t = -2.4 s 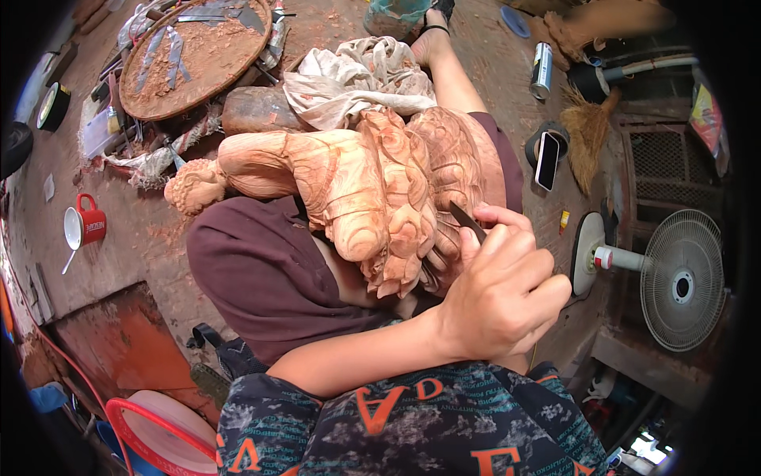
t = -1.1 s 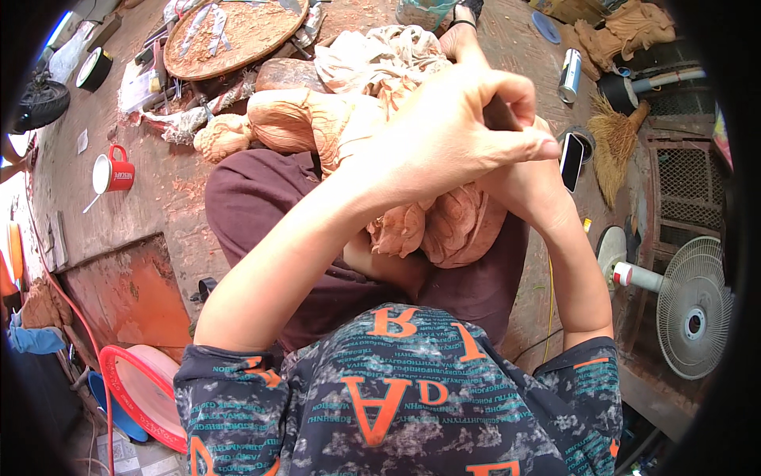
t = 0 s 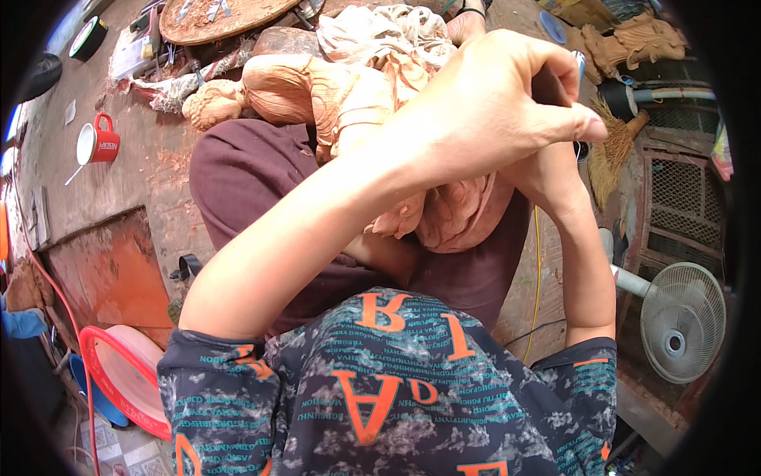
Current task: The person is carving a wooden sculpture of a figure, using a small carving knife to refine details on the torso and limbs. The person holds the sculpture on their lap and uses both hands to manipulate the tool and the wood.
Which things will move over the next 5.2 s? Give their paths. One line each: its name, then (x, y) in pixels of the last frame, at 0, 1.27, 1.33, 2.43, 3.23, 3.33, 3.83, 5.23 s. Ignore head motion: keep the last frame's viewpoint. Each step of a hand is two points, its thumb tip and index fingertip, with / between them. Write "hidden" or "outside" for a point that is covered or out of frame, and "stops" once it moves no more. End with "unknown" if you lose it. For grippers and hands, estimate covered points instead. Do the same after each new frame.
left hand: (590, 143)/(552, 114) (490, 7)/outside (506, 2)/outside outside/(497, 21) outside/(516, 21) outside/(504, 22) outside/(493, 18) (515, 12)/(504, 27)
right hand: (487, 112)/(492, 75) (461, 75)/(462, 65) (459, 79)/(460, 69) (444, 91)/(448, 61) (446, 94)/(441, 55) (442, 94)/(438, 64) (446, 97)/(437, 60) (439, 91)/(440, 64)

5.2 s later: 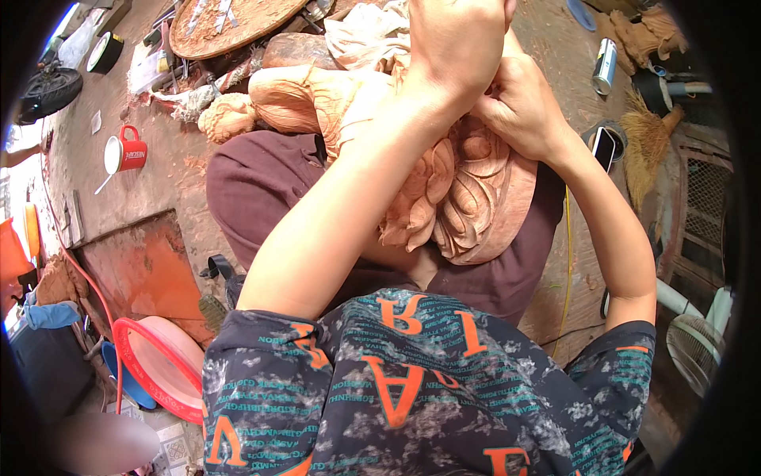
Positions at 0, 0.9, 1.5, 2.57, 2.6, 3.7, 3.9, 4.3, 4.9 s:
wide flat steel carving blade: hidden (493, 112) (502, 105) (526, 115) (526, 117) (503, 119) (524, 119) (521, 110) (517, 96)
left hand: outside/(510, 3) (629, 134)/(597, 125) (628, 113)/(606, 107) (629, 190)/(597, 177) (627, 190)/(595, 177) (620, 206)/(584, 185) (624, 207)/(596, 184) (623, 186)/(584, 176) (633, 136)/(607, 138)
right hand: (453, 81)/(451, 52) (521, 126)/(535, 106) (523, 125)/(536, 110) (515, 128)/(527, 119) (515, 129)/(528, 120) (506, 132)/(520, 120) (510, 132)/(524, 120) (505, 128)/(520, 117) (500, 123)/(515, 111)

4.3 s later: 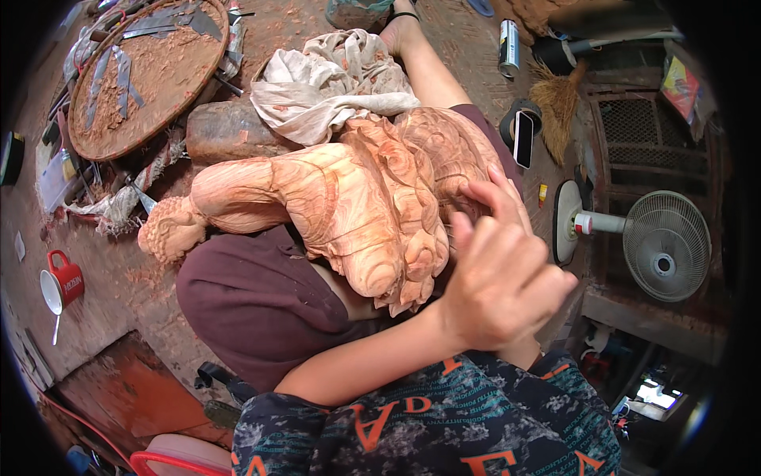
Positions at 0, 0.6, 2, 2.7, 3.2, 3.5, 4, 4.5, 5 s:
wide flat steel carving blade: (465, 206) (452, 205) (431, 242) (482, 226) (519, 284) (559, 322) (515, 317) (419, 285) (429, 276)
left hand: (562, 271)/(531, 272) (576, 245)/(555, 253) (562, 291)/(537, 286) (588, 317)/(579, 295) (573, 297)/(569, 283) (564, 222)/(548, 223) (571, 230)/(552, 215) (568, 248)/(560, 224) (579, 262)/(571, 239)
right hand: (452, 208)/(465, 194) (449, 208)/(463, 194) (465, 211)/(475, 182) (470, 217)/(486, 184) (462, 219)/(480, 180) (467, 219)/(482, 176) (465, 234)/(478, 185) (467, 239)/(482, 185) (471, 241)/(486, 180)

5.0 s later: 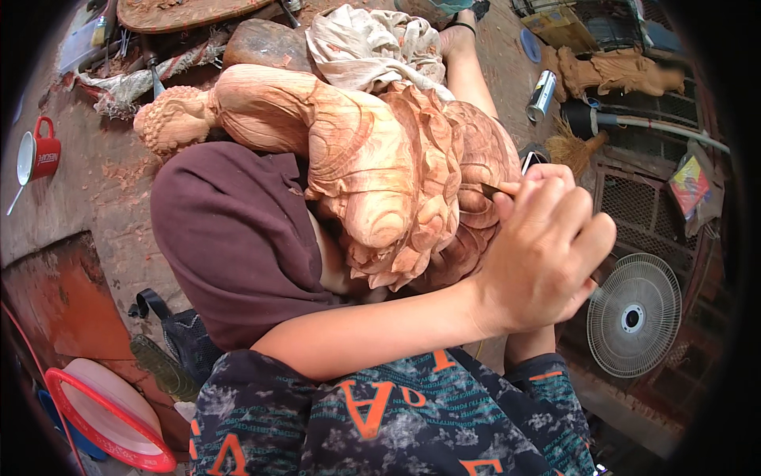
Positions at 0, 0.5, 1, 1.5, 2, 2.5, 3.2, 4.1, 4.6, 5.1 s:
wide flat steel carving blade: (499, 192) (361, 58) (262, 2) outside stops
narrow round-tipped steel carving blade: hidden hidden hidden hidden hidden hidden hidden hidden (513, 147) (461, 124)
left hand: (590, 262)/(591, 233) (557, 214)/(574, 171) outside outside outside outside outside (178, 0)/(177, 2) (544, 63)/(519, 58) (492, 152)/(473, 151)
right hand: (487, 226)/(521, 166) (478, 226)/(505, 165) (484, 170)/(492, 168) (488, 172)/(495, 169) (490, 173)/(497, 172) (489, 175)/(496, 173) (490, 177)/(498, 175) (491, 170)/(496, 169) (508, 155)/(498, 133) (443, 156)/(444, 85)

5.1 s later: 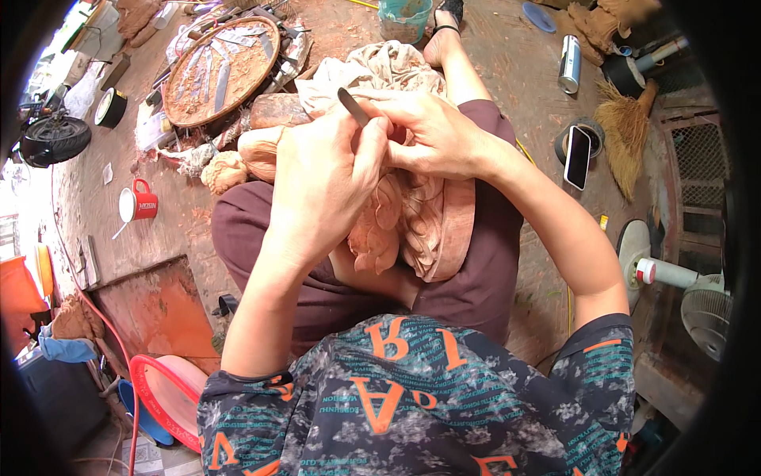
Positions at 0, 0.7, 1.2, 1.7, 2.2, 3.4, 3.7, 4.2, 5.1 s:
narrow round-tipped steel carving blade: (360, 115) (365, 108) (364, 115) (388, 102) (362, 112) (369, 109) (374, 111) (384, 108) (421, 110)
left hand: (383, 124)/(376, 130) (385, 116)/(387, 123) (390, 119)/(383, 134) (406, 116)/(395, 134) (391, 116)/(388, 128) (398, 114)/(389, 126) (400, 120)/(387, 136) (406, 120)/(389, 136) (434, 123)/(423, 121)
right hand: (374, 146)/(341, 95) (373, 138)/(337, 90) (376, 140)/(341, 95) (387, 141)/(348, 90) (373, 142)/(336, 95) (377, 141)/(340, 89) (382, 142)/(344, 96) (392, 134)/(351, 106) (398, 135)/(374, 95)

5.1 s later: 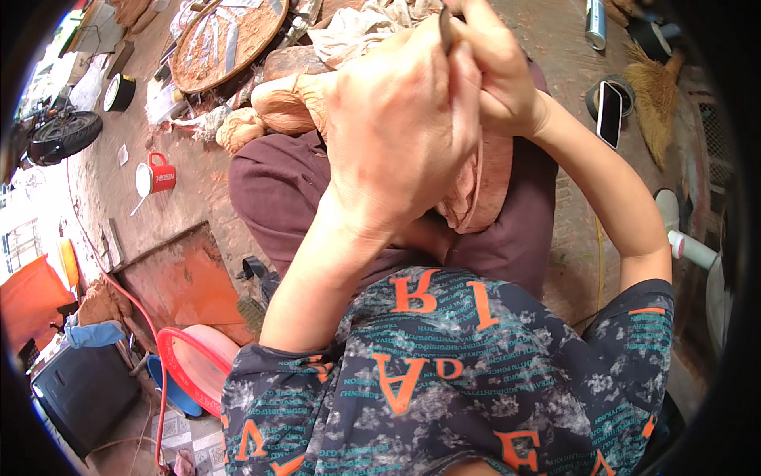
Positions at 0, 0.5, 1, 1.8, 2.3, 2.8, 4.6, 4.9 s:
narrow round-tipped steel carving blade: (447, 38) (304, 82) (381, 82) (378, 75) (386, 79) (364, 74) (403, 147) (396, 158)
left hand: (463, 46)/(450, 46) (319, 76)/(347, 71) (380, 69)/(391, 69) (377, 64)/(380, 68) (382, 65)/(384, 67) (359, 62)/(362, 62) (413, 138)/(434, 118) (402, 160)/(417, 132)
right hand: (424, 68)/(392, 27) (469, 49)/(454, 42) (417, 104)/(393, 67) (414, 88)/(388, 61) (424, 90)/(394, 63) (400, 98)/(367, 63) (467, 143)/(447, 99) (469, 146)/(444, 101)

